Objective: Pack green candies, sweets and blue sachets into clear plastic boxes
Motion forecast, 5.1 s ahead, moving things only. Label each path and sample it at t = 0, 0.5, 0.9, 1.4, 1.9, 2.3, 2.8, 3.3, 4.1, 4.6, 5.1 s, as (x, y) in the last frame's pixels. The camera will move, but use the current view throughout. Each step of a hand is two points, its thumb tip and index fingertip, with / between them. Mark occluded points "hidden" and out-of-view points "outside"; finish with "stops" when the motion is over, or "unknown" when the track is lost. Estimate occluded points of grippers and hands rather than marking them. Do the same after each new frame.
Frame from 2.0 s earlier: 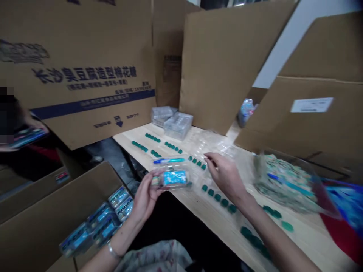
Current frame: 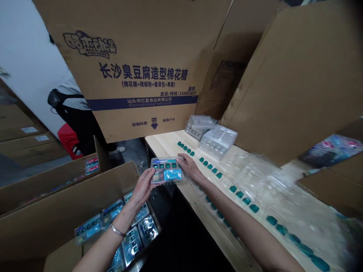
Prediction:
clear plastic tray with blue sachet, spoon and sweet: (166, 172) (161, 153) (164, 151) (164, 152) (164, 152) (164, 152) hidden hidden hidden hidden hidden
clear tray of green candies: (166, 165) (162, 149) (168, 148) (166, 149) (166, 149) (166, 149) hidden hidden hidden hidden hidden
clear plastic tray: hidden hidden hidden (254, 177) (264, 175) (310, 201) outside (362, 250) outside (358, 266) outside
blue and teal plastic spoon: outside outside outside outside outside outside outside outside outside (362, 246) outside
left hand: (155, 169)/(157, 168) (153, 153)/(155, 153) (174, 147)/(170, 142) (246, 175)/(247, 170) (256, 170)/(251, 163) (297, 187)/(287, 178) outside/(356, 231) (339, 233)/(333, 223) (356, 255)/(349, 249) (344, 242)/(334, 235) (348, 248)/(331, 236)
right hand: (177, 159)/(177, 154) (188, 156)/(190, 150) (207, 153)/(207, 156) (262, 184)/(264, 182) (281, 185)/(284, 175) (353, 210)/(352, 198) outside outside outside outside outside

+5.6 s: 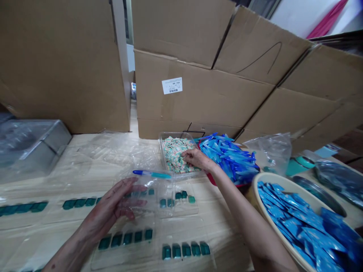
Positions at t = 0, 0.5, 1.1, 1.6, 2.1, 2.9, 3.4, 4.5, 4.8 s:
clear plastic tray: (151, 191) (151, 191) (151, 192) (151, 192) (150, 193) (150, 193) (149, 193) (143, 199) (144, 200)
blue and teal plastic spoon: (152, 174) (152, 174) (152, 175) (152, 174) (152, 175) (152, 176) (151, 175) (136, 179) (151, 180)
small white and green sweet packet: hidden hidden hidden hidden hidden hidden (174, 158) (129, 209) (130, 208)
left hand: (135, 185)/(138, 178) (134, 185)/(138, 180) (132, 186)/(137, 180) (133, 187)/(137, 181) (132, 185)/(139, 180) (133, 185)/(139, 180) (132, 185)/(139, 180) (127, 188)/(141, 190) (127, 189)/(141, 190)
right hand: (184, 160)/(182, 160) (184, 163)/(182, 163) (182, 163)/(185, 161) (183, 162)/(184, 162) (181, 162)/(181, 161) (175, 162)/(176, 159) (174, 167)/(174, 163) (133, 201)/(129, 210) (130, 200)/(129, 206)

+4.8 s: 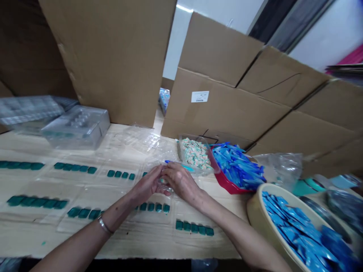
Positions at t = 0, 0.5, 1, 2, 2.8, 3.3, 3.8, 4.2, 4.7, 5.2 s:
clear tray of green candies: (20, 165) (20, 165) (20, 165) (20, 165) (20, 165) (20, 165) (20, 165) (20, 165) (20, 165) (11, 164)
clear plastic tray: (173, 178) (175, 177) (175, 178) (177, 180) (179, 183) (190, 200) (187, 207) (184, 204) (119, 211) outside
blue and teal plastic spoon: (179, 165) (182, 164) (179, 164) (183, 168) (189, 168) (201, 188) (196, 195) (191, 190) (113, 195) outside
small white and green sweet packet: (163, 181) (165, 180) (161, 177) (165, 184) (168, 182) (177, 199) (173, 210) (141, 222) (83, 241) hidden
blue sachet: hidden hidden hidden hidden hidden hidden hidden (226, 195) (129, 213) outside
left hand: (163, 167)/(171, 170) (164, 167)/(171, 168) (164, 167)/(168, 166) (167, 170)/(173, 174) (175, 177)/(176, 170) (184, 193)/(186, 186) (180, 201)/(182, 196) (174, 200)/(176, 194) (76, 226)/(92, 211) unknown
right hand: (164, 175)/(162, 179) (166, 178)/(163, 180) (195, 162)/(194, 163) (168, 180)/(168, 185) (279, 205)/(275, 204) unknown

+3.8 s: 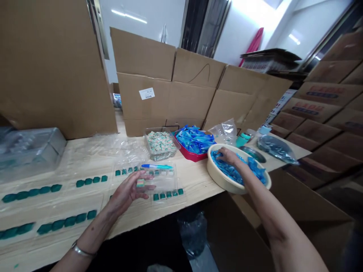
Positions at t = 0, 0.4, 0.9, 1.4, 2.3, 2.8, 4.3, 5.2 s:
clear tray of green candies: outside outside outside outside outside (29, 217) outside outside
clear plastic tray: (156, 180) (153, 178) (94, 203) outside outside (47, 221) outside outside
blue and teal plastic spoon: (157, 166) (151, 164) (80, 189) hidden outside (16, 211) hidden hidden
small white and green sweet packet: (141, 183) (113, 199) (59, 231) hidden outside outside hidden hidden
blue sachet: hidden (180, 159) (105, 202) outside outside (64, 213) outside outside
left hand: (143, 174)/(147, 171) (138, 175)/(142, 172) (47, 221)/(63, 209) unknown

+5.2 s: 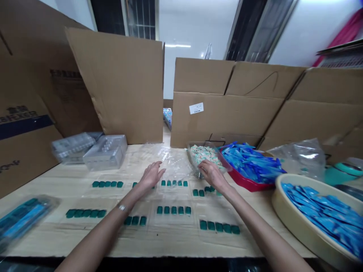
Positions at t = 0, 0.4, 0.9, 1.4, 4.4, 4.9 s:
clear plastic tray: (169, 163) (176, 168) (191, 171) (210, 171) (218, 196) (210, 190)
blue and teal plastic spoon: hidden hidden hidden hidden (219, 182) (211, 178)
left hand: (164, 170)/(162, 166) (173, 163)/(170, 165) (179, 161)/(175, 159) (203, 194)/(198, 172) (200, 188)/(205, 187) (197, 184)/(200, 184)
right hand: (201, 168)/(197, 169) (211, 175)/(208, 172) (210, 172)/(208, 163) (214, 171)/(216, 175) unknown

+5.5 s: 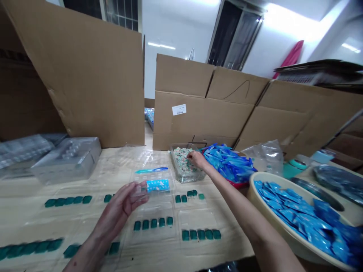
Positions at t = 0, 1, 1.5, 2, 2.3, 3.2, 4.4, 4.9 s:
clear plastic tray: (153, 183) (182, 191) (183, 195) (183, 194) (183, 194) (181, 189) (174, 193) (181, 193)
blue and teal plastic spoon: (152, 170) (183, 178) (184, 181) (184, 181) (184, 181) (182, 177) hidden (183, 180)
blue sachet: (158, 185) (185, 195) (186, 199) (186, 199) (186, 199) (184, 193) (175, 198) (185, 197)
small white and green sweet packet: hidden hidden hidden hidden hidden (189, 162) (165, 192) (168, 194)
left hand: (136, 185)/(139, 185) (165, 186)/(170, 187) (166, 189)/(171, 189) (166, 188)/(171, 189) (166, 187)/(171, 189) (165, 186)/(169, 186) (164, 187)/(167, 188) (165, 188)/(170, 188)
right hand: (191, 158)/(188, 158) (192, 166)/(189, 164) (193, 169)/(190, 167) (191, 166)/(187, 163) (191, 166)/(188, 164) (189, 165)/(188, 164) (168, 188)/(166, 191) (192, 166)/(191, 168)

